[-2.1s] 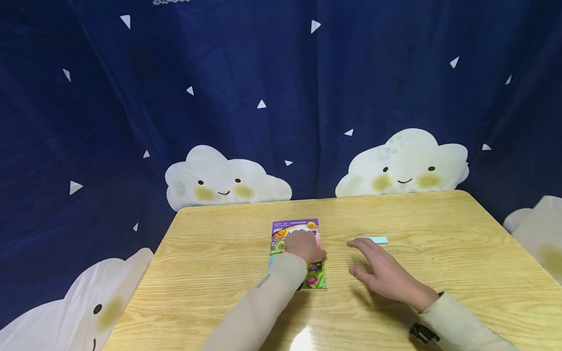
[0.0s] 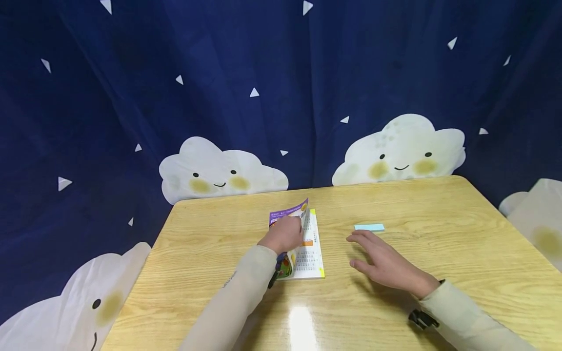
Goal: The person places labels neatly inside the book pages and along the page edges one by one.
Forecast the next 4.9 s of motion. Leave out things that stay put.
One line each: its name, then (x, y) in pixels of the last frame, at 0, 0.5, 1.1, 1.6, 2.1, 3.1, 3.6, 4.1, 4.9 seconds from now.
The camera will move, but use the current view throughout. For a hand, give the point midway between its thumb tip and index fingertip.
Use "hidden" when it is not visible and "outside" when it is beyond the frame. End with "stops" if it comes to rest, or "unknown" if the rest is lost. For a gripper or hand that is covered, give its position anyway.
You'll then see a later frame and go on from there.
colorful children's storybook: (297, 243) (306, 240) (311, 238) (297, 234) (294, 237) (296, 239) (294, 238) (295, 239) (299, 241)
left hand: (302, 234) (304, 220) (303, 213) (262, 219) (253, 233) (252, 244) (253, 233) (283, 242) (286, 248)
right hand: (350, 250) (354, 249) (359, 248) (358, 249) (348, 248) (312, 243) (293, 251) (294, 249) (305, 255)

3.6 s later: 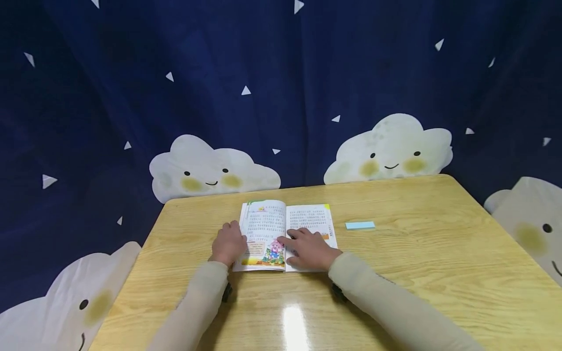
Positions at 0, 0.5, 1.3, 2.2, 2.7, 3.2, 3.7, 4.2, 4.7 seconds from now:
left hand: (245, 231) (275, 240) (277, 246) stops
right hand: (285, 249) (286, 247) (296, 253) (300, 253) (309, 252) (326, 235) (360, 221) (362, 226) (362, 225)

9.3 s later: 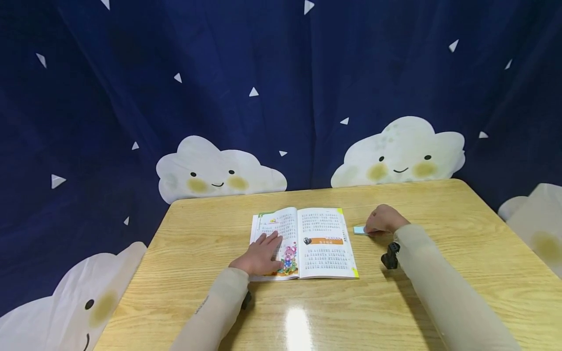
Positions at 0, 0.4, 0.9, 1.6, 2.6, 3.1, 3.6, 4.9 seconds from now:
light blue sticky label: hidden hidden hidden hidden (369, 227) (368, 226) (365, 221) (346, 214)
right hand: (369, 232) (368, 231) (368, 231) (370, 229) (368, 230) (367, 231) (364, 222) (345, 212)

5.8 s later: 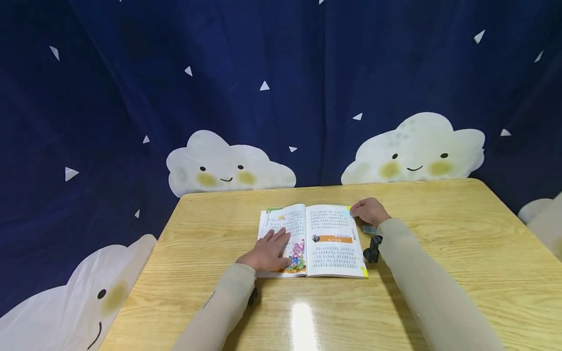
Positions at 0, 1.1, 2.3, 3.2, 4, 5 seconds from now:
right hand: (353, 213) (355, 216) (351, 214) (350, 217) (351, 217) (387, 214)

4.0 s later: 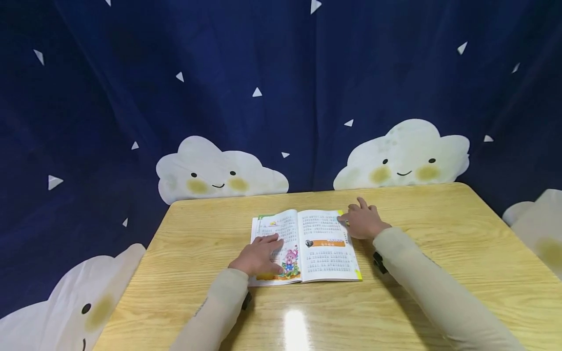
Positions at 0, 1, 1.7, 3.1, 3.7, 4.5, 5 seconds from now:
right hand: (343, 221) (378, 218) (378, 228) stops

